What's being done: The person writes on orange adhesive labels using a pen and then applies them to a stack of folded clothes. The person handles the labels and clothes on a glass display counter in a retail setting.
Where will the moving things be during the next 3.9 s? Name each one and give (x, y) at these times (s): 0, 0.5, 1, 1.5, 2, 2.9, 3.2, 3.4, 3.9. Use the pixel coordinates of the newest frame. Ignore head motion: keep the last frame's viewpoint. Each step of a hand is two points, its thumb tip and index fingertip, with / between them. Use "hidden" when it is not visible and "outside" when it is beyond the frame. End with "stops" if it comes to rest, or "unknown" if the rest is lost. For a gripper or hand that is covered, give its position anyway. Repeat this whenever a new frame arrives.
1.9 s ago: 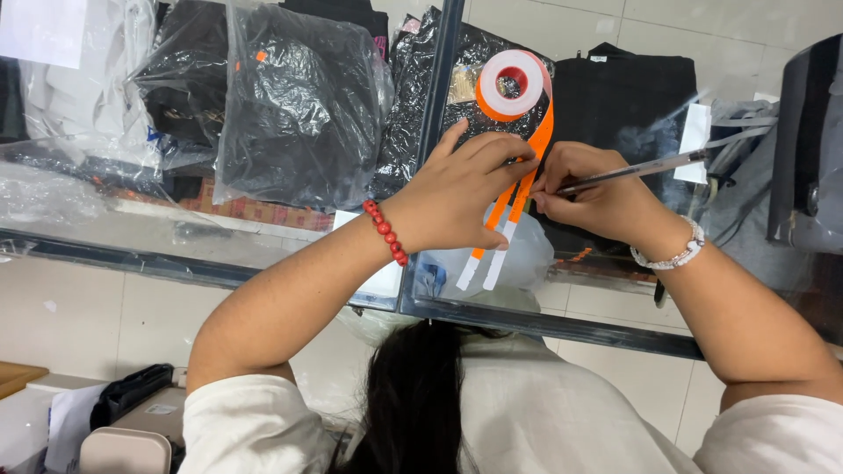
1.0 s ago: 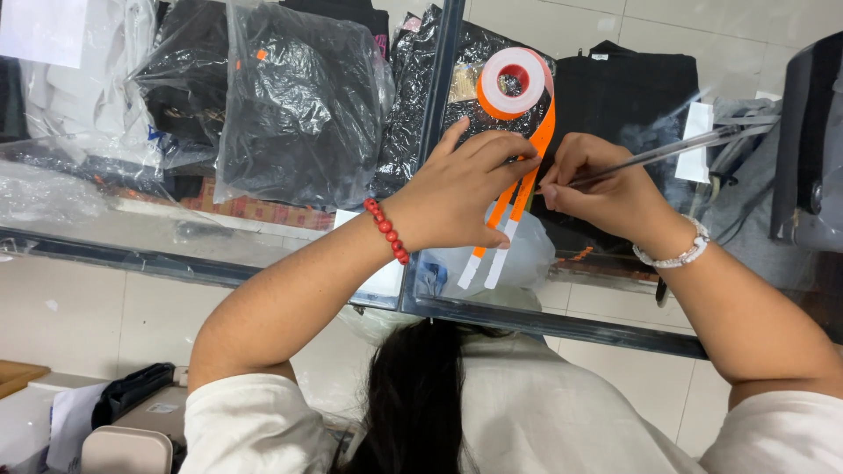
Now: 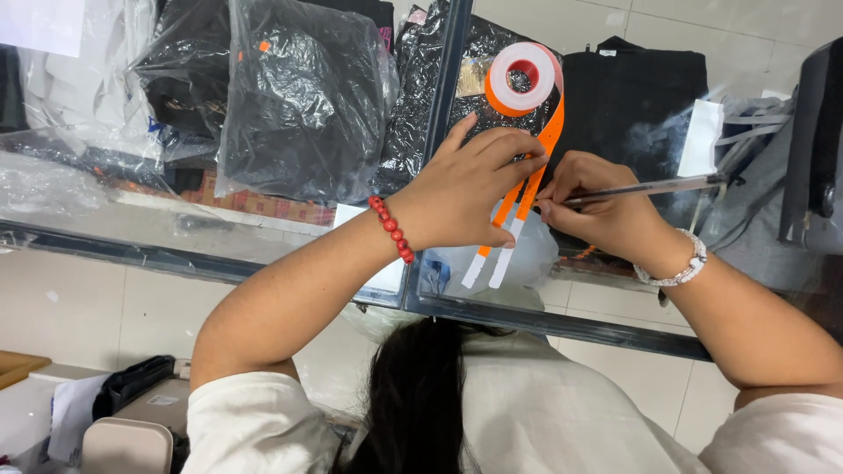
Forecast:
clear ballpoint pen: (632, 191) (631, 190) (627, 198) (623, 202) (629, 196) (688, 146) (681, 144) (648, 148) (627, 167)
left hand: (511, 245)/(533, 167) (511, 245)/(533, 167) (511, 244)/(535, 166) (510, 246)/(531, 168) (510, 246)/(533, 168) (520, 251)/(532, 186) (526, 255)/(535, 180) (525, 254)/(537, 172) (523, 255)/(537, 164)
right hand: (543, 206)/(556, 201) (542, 204)/(553, 199) (536, 224)/(551, 217) (533, 219)/(546, 212) (538, 215)/(549, 208) (578, 167)/(603, 166) (572, 168)/(595, 165) (551, 189)/(571, 183) (537, 202)/(554, 194)

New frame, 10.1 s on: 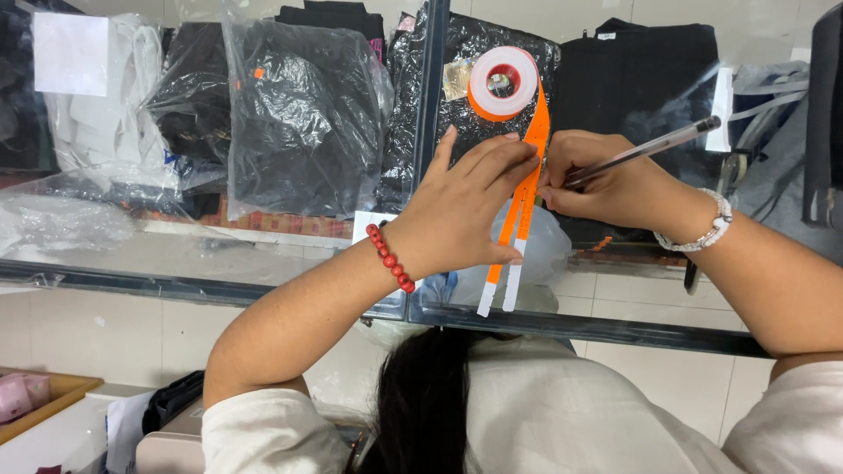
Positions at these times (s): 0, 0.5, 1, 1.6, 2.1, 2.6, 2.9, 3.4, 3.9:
clear ballpoint pen: (630, 155) (623, 164) (632, 154) (630, 157) (624, 160) (651, 76) (640, 110) (708, 81) (708, 81)
left hand: (520, 262)/(530, 165) (520, 262)/(530, 165) (521, 262)/(529, 164) (520, 262)/(528, 164) (520, 260)/(528, 163) (516, 262)/(532, 161) (520, 258)/(531, 168) (541, 242)/(538, 176) (563, 199)/(572, 193)
right hand: (541, 193)/(555, 186) (536, 201)/(549, 193) (542, 194)/(556, 187) (538, 198)/(554, 188) (537, 196)/(550, 189) (576, 140)/(598, 119) (665, 194)/(694, 130) (547, 249)/(543, 210) (586, 232)/(586, 208)

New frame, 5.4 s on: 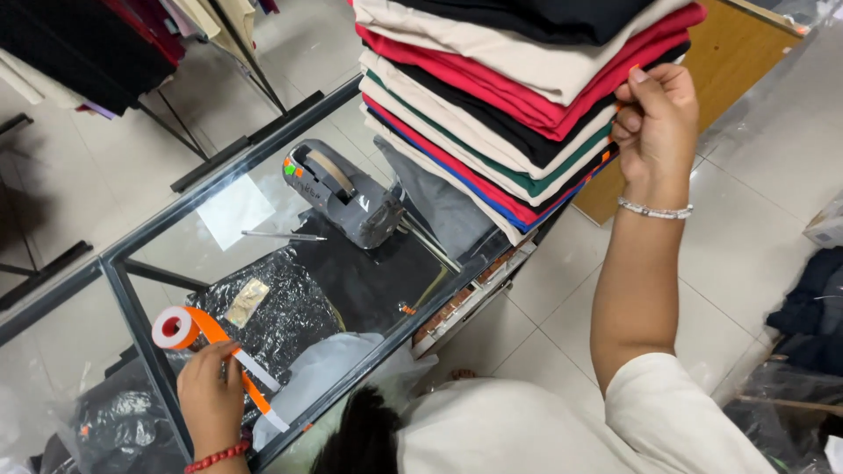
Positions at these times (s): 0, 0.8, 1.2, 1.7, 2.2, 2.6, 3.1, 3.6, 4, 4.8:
small orange label: hidden hidden (242, 359) (234, 361) (225, 362) (217, 365) (216, 364) (224, 367) (217, 371) (202, 373)
small orange label: hidden hidden hidden hidden hidden (237, 359) (231, 358) (224, 357) (220, 356) (205, 360)
left hand: (233, 359)/(238, 346) (236, 359)/(239, 359) (239, 361)/(235, 359) (245, 354)/(243, 354) (234, 362)/(235, 356) (236, 363)/(222, 351) (238, 362)/(226, 353) (231, 361)/(217, 347) (228, 362)/(213, 352) (223, 368)/(202, 353)
right hand: (633, 71)/(651, 81) (248, 365)/(244, 354) (249, 363)/(238, 356) (230, 373)/(233, 363) (239, 362)/(243, 348) (247, 367)/(234, 354) (249, 363)/(242, 358) (217, 364)/(224, 357) (230, 349)/(235, 345) (238, 363)/(231, 359)

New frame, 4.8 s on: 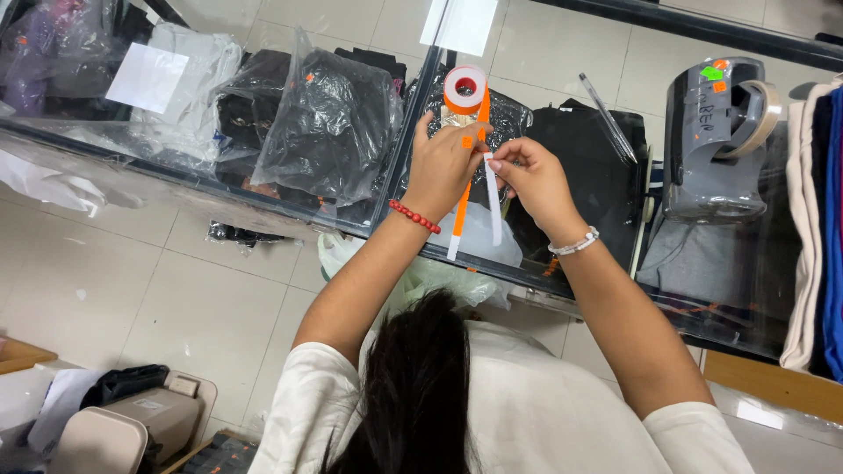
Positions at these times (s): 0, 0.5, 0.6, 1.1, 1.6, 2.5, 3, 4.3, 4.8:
small orange label: (468, 141) (505, 185) (512, 188) (701, 190) (701, 197) (645, 229) (642, 232) (609, 234) (614, 249)
small orange label: (481, 134) (526, 186) (533, 190) (729, 186) (730, 198) (670, 237) (666, 242) (628, 233) (630, 254)
small orange label: hidden hidden (563, 192) hidden hidden (692, 249) hidden hidden hidden
left hand: (477, 154)/(490, 129) (521, 202)/(554, 181) (528, 207)/(562, 191) (703, 231)/(769, 168) (707, 207)/(774, 180) (635, 273)/(699, 255) (638, 270)/(690, 255) (605, 280)/(647, 224) (627, 330)/(641, 253)
right hand: (495, 166)/(495, 156) (552, 182)/(559, 178) (570, 193)/(586, 178) (745, 186)/(740, 184) (732, 212)/(724, 224) (692, 256)/(735, 227) (676, 251)/(699, 235) (751, 270)/(741, 264) (633, 264)/(684, 222)

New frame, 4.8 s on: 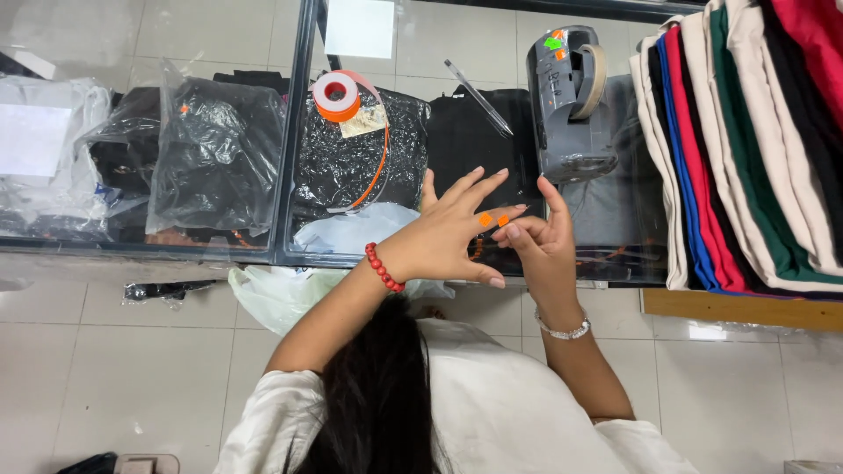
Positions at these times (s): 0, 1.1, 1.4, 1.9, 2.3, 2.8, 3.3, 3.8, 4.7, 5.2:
small orange label: (503, 220) (500, 220) (501, 223) (502, 227) (498, 241) hidden hidden hidden hidden hidden
left hand: (509, 292)/(512, 217) (506, 281)/(511, 210) (507, 287)/(510, 217) (510, 294)/(505, 227) (508, 295)/(510, 225) (517, 305)/(529, 228) (513, 290)/(512, 237) (511, 268)/(512, 216) (492, 288)/(507, 219) (481, 279)/(504, 219)
right hand: (509, 228)/(547, 180) (517, 227)/(538, 190) (512, 227)/(532, 194) (508, 230)/(530, 197) (508, 228)/(528, 198) (510, 233)/(521, 198) (593, 144)/(593, 137) (598, 160)/(584, 174) (495, 238)/(506, 196) (488, 235)/(514, 187)

